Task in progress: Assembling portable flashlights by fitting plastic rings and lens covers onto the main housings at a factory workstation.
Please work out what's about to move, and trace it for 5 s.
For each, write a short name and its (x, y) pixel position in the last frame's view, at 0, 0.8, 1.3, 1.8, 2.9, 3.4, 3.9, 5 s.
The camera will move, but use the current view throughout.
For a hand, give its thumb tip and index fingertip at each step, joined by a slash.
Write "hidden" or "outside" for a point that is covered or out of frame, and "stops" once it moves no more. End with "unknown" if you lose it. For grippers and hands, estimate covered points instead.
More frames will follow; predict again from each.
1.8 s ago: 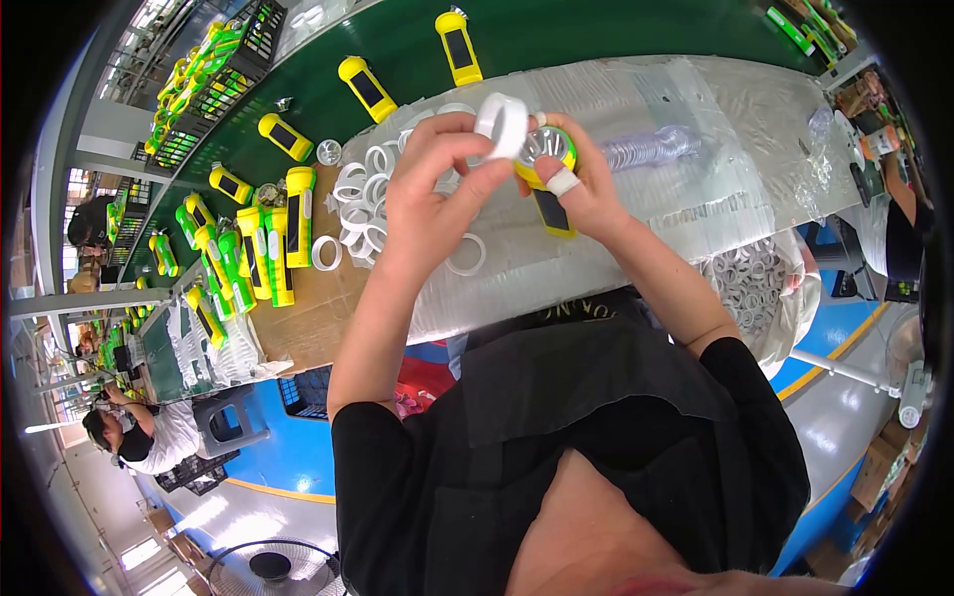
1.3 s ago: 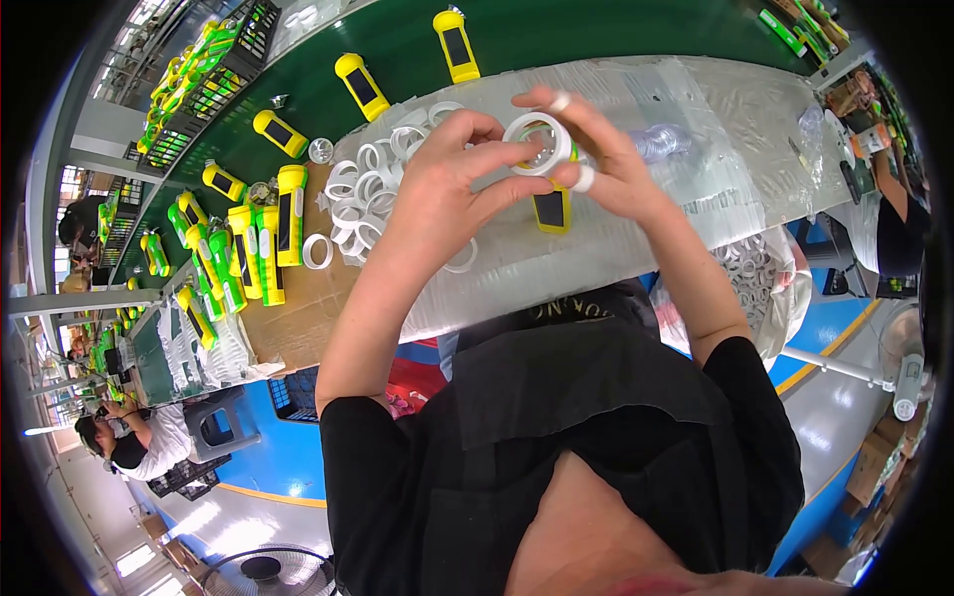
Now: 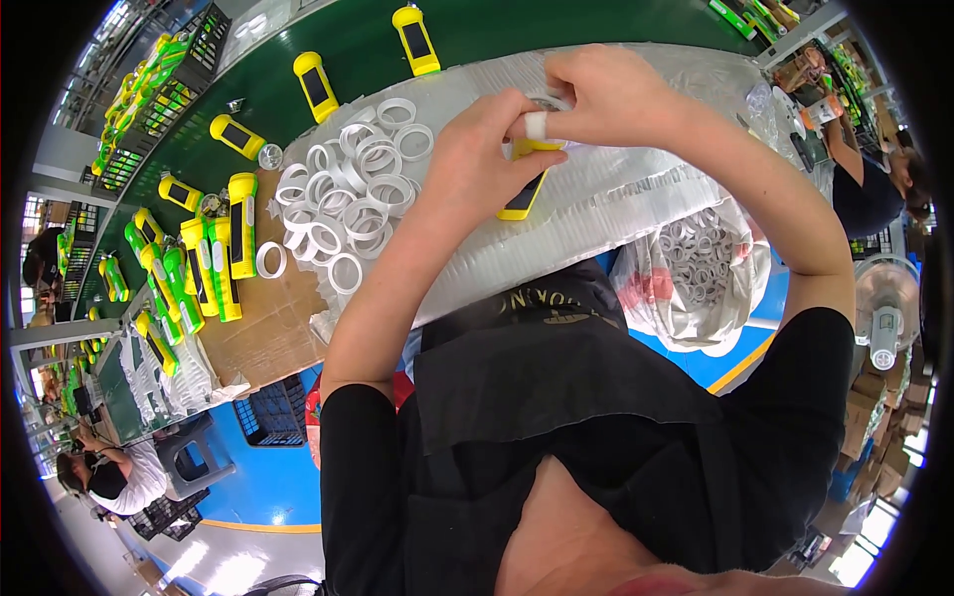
yellow and green flashlight: (526, 179) (539, 127) outside outside stops
yellow and green flashlight: (416, 40) (416, 40) (421, 24) (532, 79) (585, 222) (563, 217) (500, 229) (500, 160)
white plastic ring: (543, 118) (631, 148) (575, 1) outside hidden hidden hidden hidden
clear round lens cover: hidden hidden hidden hidden hidden (534, 181) (505, 182) (524, 137)
left hand: (552, 154)/(531, 120) (569, 238)/(572, 163) (463, 65)/(450, 33) (537, 184)/(538, 142) (531, 153)/(515, 117) (522, 195)/(535, 156) (493, 189)/(510, 156) (486, 156)/(478, 121)
right hand: (556, 127)/(576, 91) (607, 152)/(574, 96) outside (521, 53)/(505, 66) (582, 177)/(549, 159) (540, 188)/(514, 174) (504, 180)/(480, 169) (497, 120)/(477, 84)

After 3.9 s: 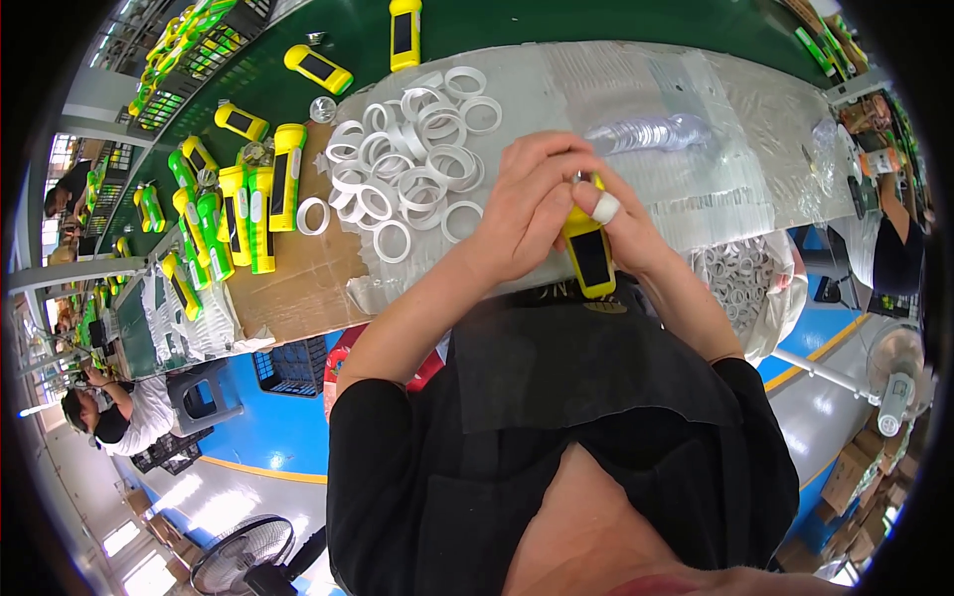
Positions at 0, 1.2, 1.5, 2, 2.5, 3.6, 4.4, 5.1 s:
yellow and green flashlight: (586, 241) (597, 166) (617, 184) (609, 188) (611, 193) outside outside outside
yellow and green flashlight: (405, 33) (405, 33) (405, 33) (405, 33) (405, 33) (405, 33) (606, 166) (627, 231)
white plastic ring: hidden (579, 105) (624, 132) (629, 121) (638, 125) outside outside hidden
clear round lens cover: (578, 179) (606, 136) (614, 124) hidden hidden hidden hidden hidden
left hand: (566, 183)/(587, 152) (565, 148)/(562, 111) (617, 176)/(606, 125) (631, 161)/(616, 118) (632, 165)/(619, 123) (505, 30)/outside (590, 73)/(590, 35) (614, 147)/(619, 121)
right hand: (579, 177)/(553, 159) (581, 113)/(562, 70) (631, 146)/(622, 104) (615, 132)/(654, 95) (625, 134)/(656, 102) outside (611, 140)/(564, 123) (640, 168)/(612, 149)

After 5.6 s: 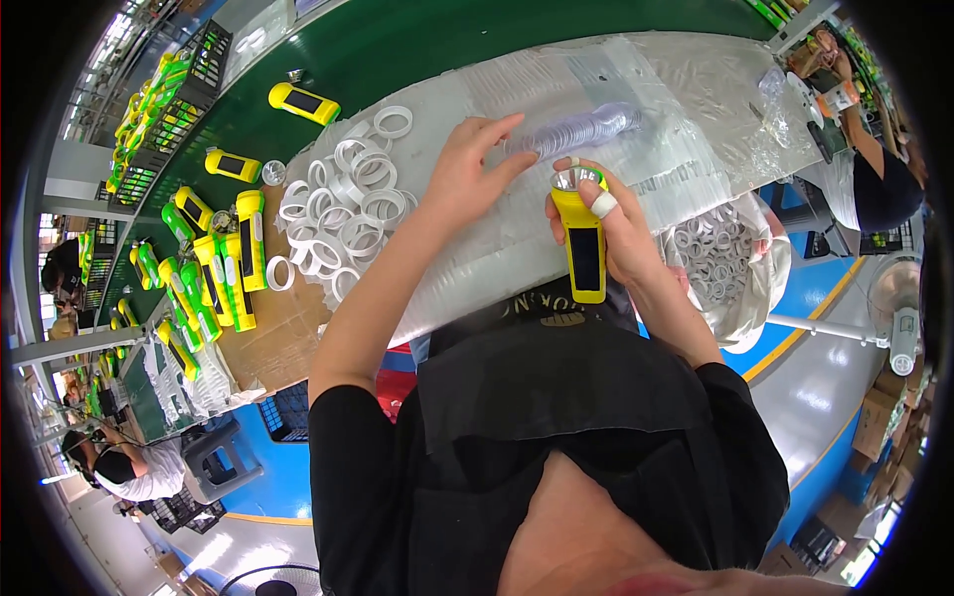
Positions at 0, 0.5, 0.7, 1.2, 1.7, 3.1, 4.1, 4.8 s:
yellow and green flashlight: (583, 238) (532, 247) (514, 235) (496, 164) (483, 184) (534, 156) (529, 214) (563, 216)
white plastic ring: hidden hidden hidden (388, 82) (480, 65) hidden (410, 153) (410, 153)
clear round lens cover: (511, 148) (498, 190) (492, 169) (477, 121) hidden hidden hidden hidden
left hand: (529, 167)/(519, 124) (485, 208)/(506, 173) (470, 179)/(487, 148) (410, 100)/(401, 69) (492, 98)/(469, 87) (438, 168)/(428, 132) (465, 186)/(477, 147) (462, 221)/(453, 177)
right hand: (581, 175)/(551, 164) (490, 201)/(470, 192) (482, 180)/(460, 165) (465, 132)/(452, 110) (436, 167)/(429, 132) (491, 192)/(501, 128) (489, 228)/(499, 170) (552, 159)/(522, 147)

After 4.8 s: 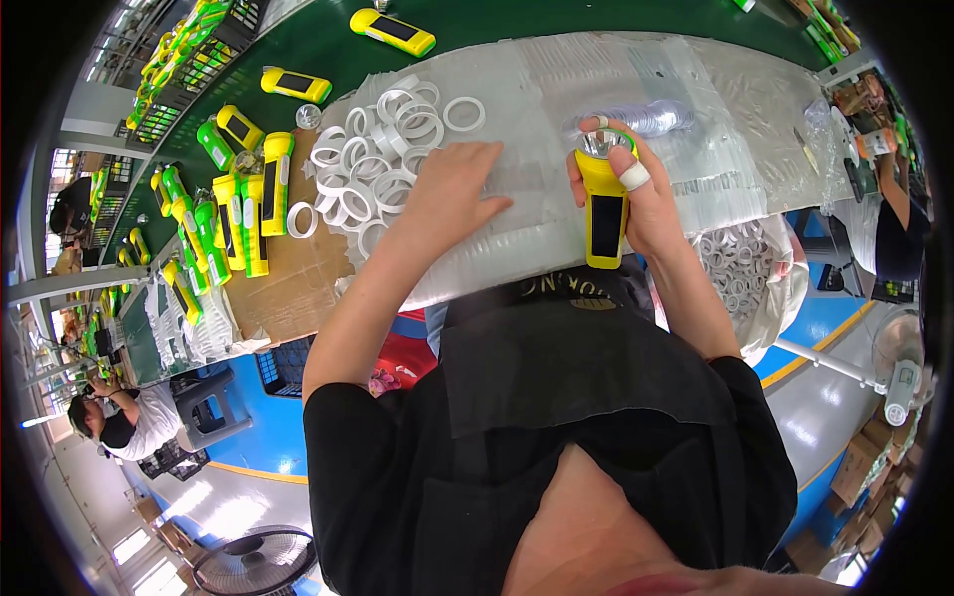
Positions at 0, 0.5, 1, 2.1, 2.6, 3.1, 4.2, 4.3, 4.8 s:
yellow and green flashlight: (605, 201) (586, 208) (575, 224) (541, 148) (553, 151) (578, 151) (574, 159) (579, 162) (589, 160)
white plastic ring: (464, 113) (464, 113) (464, 113) (506, 89) (540, 93) (597, 111) (605, 105) (613, 112) (623, 119)
clear round lens cover: hidden (531, 145) (563, 172) hidden (539, 98) hidden hidden hidden (623, 104)
left hand: (502, 191)/(499, 145) (532, 176)/(536, 115) (549, 186)/(572, 149) (521, 131)/(507, 92) (546, 145)/(533, 101) (606, 146)/(585, 101) (612, 142)/(592, 102) (616, 142)/(594, 103) (615, 164)/(597, 47)
right hand: (612, 142)/(579, 125) (576, 165)/(549, 142) (555, 184)/(527, 157) (519, 107)/(506, 81) (557, 119)/(548, 67) (619, 125)/(605, 88) (603, 113)/(632, 85) (602, 114)/(631, 76) (616, 132)/(621, 84)

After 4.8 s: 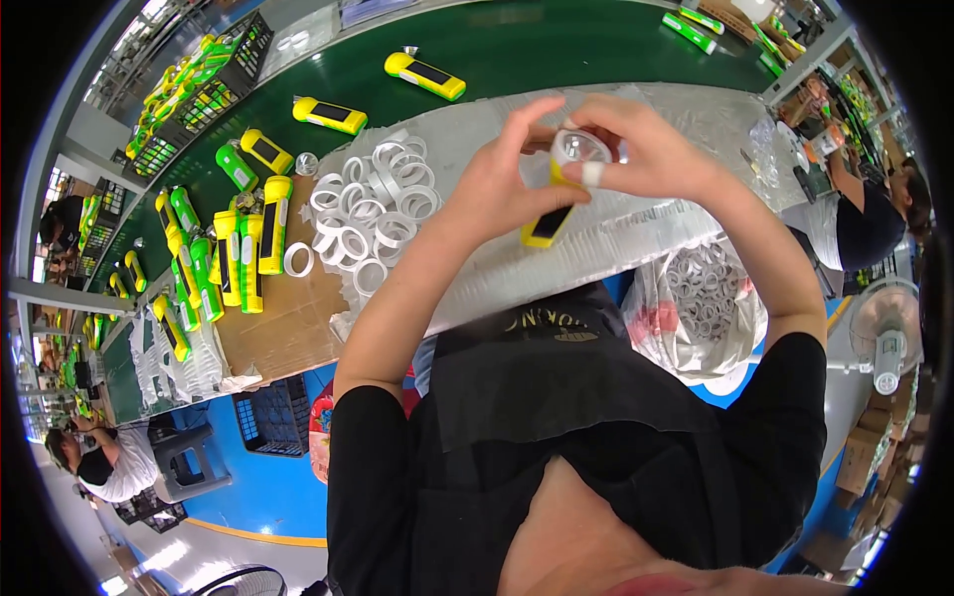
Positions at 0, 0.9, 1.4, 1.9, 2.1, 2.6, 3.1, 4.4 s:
yellow and green flashlight: (556, 201) (597, 34) (677, 36) stops
yellow and green flashlight: (425, 76) (425, 88) (533, 136) (556, 231) (561, 244) (606, 240) (573, 246) (511, 199)
white plastic ring: (580, 153) (617, 57) (702, 51) stops
clear round lens cover: hidden hidden hidden hidden hidden (537, 180) (553, 208) hidden
left hand: (578, 200)/(558, 102) (470, 83)/(445, 81) (549, 175)/(543, 153) (506, 149)/(533, 159) (534, 197)/(555, 189) (549, 194)/(534, 153) (544, 216)/(557, 187) (502, 195)/(493, 160)
right hand: (577, 171)/(579, 131) (614, 40)/(626, 29) (514, 108)/(512, 118) (539, 207)/(515, 205) (537, 211)/(516, 197) (612, 190)/(583, 182) (555, 211)/(531, 206) (493, 170)/(482, 140)

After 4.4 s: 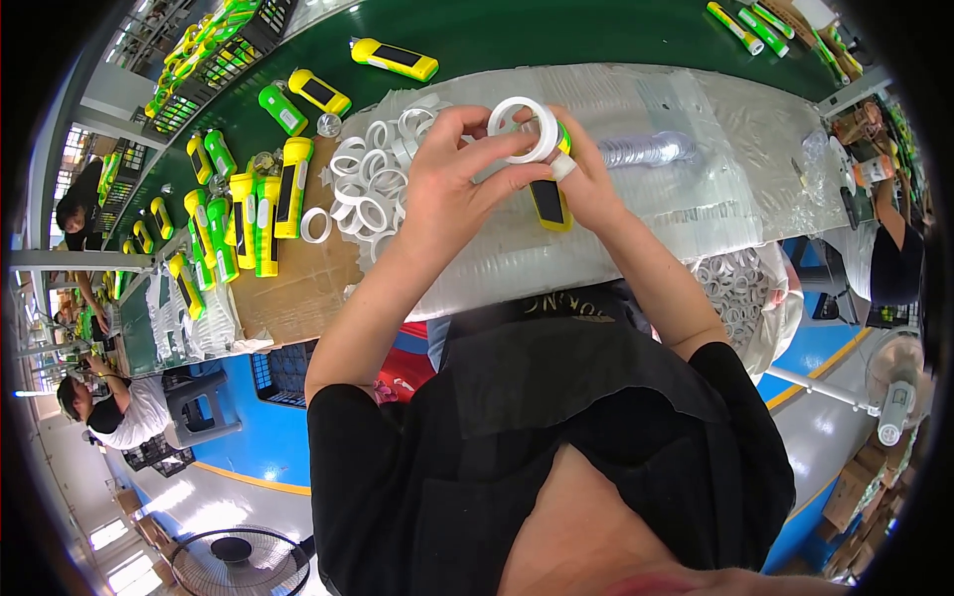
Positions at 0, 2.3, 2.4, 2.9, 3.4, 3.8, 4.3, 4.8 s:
yellow and green flashlight: (549, 182) (573, 199) (579, 195) (552, 80) (645, 7) (731, 26) stops
yellow and green flashlight: (394, 58) (394, 58) (394, 58) (394, 58) (429, 39) (592, 118) (585, 237) (624, 246)
white plastic ring: (522, 130) (604, 148) (608, 153) (596, 61) (661, 26) (729, 21) stops
left hand: (539, 175)/(533, 136) (609, 178)/(594, 129) (611, 187)/(604, 114) (556, 120)/(548, 73) (476, 44)/(459, 43) (586, 179)/(595, 151) (545, 141)/(569, 141) (594, 163)/(592, 128)
right hand: (533, 145)/(523, 111) (598, 141)/(605, 107) (608, 157)/(615, 115) (598, 50)/(584, 47) (656, 24)/(671, 9) (591, 69)/(570, 79) (575, 205)/(543, 192) (627, 180)/(598, 165)

